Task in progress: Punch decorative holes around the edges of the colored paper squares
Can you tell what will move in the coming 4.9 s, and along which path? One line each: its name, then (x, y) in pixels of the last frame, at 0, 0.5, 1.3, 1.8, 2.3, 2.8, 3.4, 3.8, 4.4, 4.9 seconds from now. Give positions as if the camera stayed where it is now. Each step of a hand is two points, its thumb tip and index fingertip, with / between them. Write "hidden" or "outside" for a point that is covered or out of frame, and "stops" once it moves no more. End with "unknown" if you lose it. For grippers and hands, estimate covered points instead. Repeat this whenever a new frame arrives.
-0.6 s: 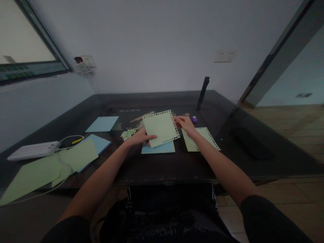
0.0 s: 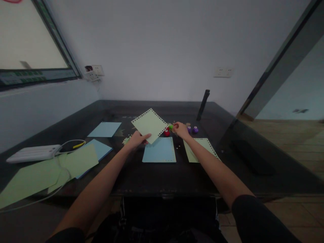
green paper square with punched edges: (150, 126) (152, 126) (159, 122) (167, 124) (168, 125) (171, 126) stops
small green craft punch: (171, 126) (172, 125) (180, 131) (183, 138) (181, 138) (180, 141) stops
left hand: (151, 135)/(149, 138) (153, 138)/(151, 139) (162, 136)/(159, 138) (171, 139)/(169, 141) (170, 139)/(169, 141) (171, 141)/(169, 134) stops
right hand: (174, 128)/(174, 126) (170, 128)/(170, 126) (178, 134)/(178, 129) (183, 138)/(182, 136) (181, 139)/(181, 137) (178, 143)/(180, 141) (178, 144)/(180, 140) (178, 144)/(181, 141) (178, 144)/(181, 142) (178, 143)/(179, 141)

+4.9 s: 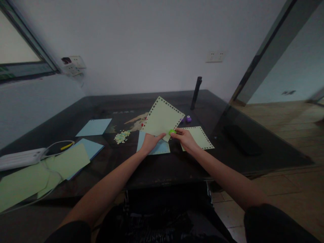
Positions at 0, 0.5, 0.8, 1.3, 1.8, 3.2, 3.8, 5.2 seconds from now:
small green craft punch: (172, 132) (172, 133) (173, 133) (173, 133) (173, 132) (174, 132) (176, 130) (187, 121)
left hand: (165, 134)/(163, 125) (165, 135)/(163, 126) (165, 135)/(164, 127) (166, 136)/(166, 132) (165, 135)/(166, 135) (162, 133)/(162, 136) stops
right hand: (170, 134)/(171, 132) (171, 135)/(170, 132) (171, 135)/(171, 131) (171, 135)/(171, 131) (172, 134)/(173, 131) (174, 129)/(174, 132) (175, 128)/(175, 129) (185, 124)/(185, 122)

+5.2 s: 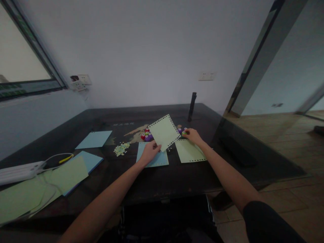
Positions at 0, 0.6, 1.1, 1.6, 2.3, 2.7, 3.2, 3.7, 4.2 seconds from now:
green paper square with punched edges: (164, 132) (165, 132) (165, 133) (165, 133) (172, 132) (191, 138) (192, 148) stops
left hand: (161, 146)/(162, 146) (161, 146)/(162, 146) (162, 146)/(162, 146) (161, 146)/(162, 147) (163, 142)/(159, 132) (179, 146)/(180, 145) (183, 154)/(183, 153) stops
right hand: (183, 135)/(183, 133) (184, 134)/(183, 131) (182, 134)/(181, 133) (181, 131)/(181, 132) (183, 131)/(185, 131) (200, 136)/(200, 131) (202, 145)/(201, 140) stops

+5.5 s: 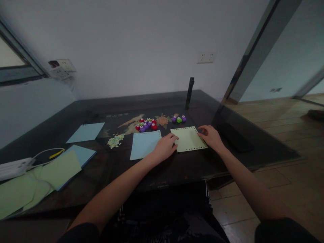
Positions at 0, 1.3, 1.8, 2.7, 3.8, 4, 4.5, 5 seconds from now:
green paper square with punched edges: (188, 138) (183, 143) stops
blue paper square with punched edges: (145, 144) (148, 145) (146, 146) (149, 126) (174, 113) stops
small red craft punch: (138, 127) (138, 127) (138, 127) hidden (137, 126) (136, 127) (133, 124) (154, 128)
left hand: (176, 144)/(179, 139) (141, 140)/(141, 134) (139, 138)/(139, 132) (140, 133)/(141, 134) (140, 126)/(141, 124) (139, 127)/(140, 124) (136, 126)/(135, 123) (157, 127)/(159, 127)
right hand: (200, 134)/(199, 130) (158, 136)/(156, 131) (157, 135)/(156, 130) (158, 126)/(157, 124) (174, 128)/(175, 126) stops

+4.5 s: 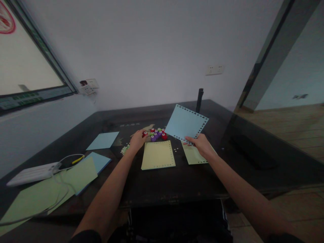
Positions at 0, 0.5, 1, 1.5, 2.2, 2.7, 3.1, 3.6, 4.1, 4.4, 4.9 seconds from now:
blue paper square with punched edges: (186, 124) (186, 124) (186, 124) (185, 125) (185, 126) (183, 126) stops
small red craft punch: (145, 134) (165, 138) (169, 139) stops
left hand: (148, 135)/(146, 133) (168, 137)/(169, 137) (168, 138)/(170, 136) (170, 140)/(169, 138) (171, 140)/(169, 138) (172, 141)/(170, 140) (171, 139)/(170, 140) stops

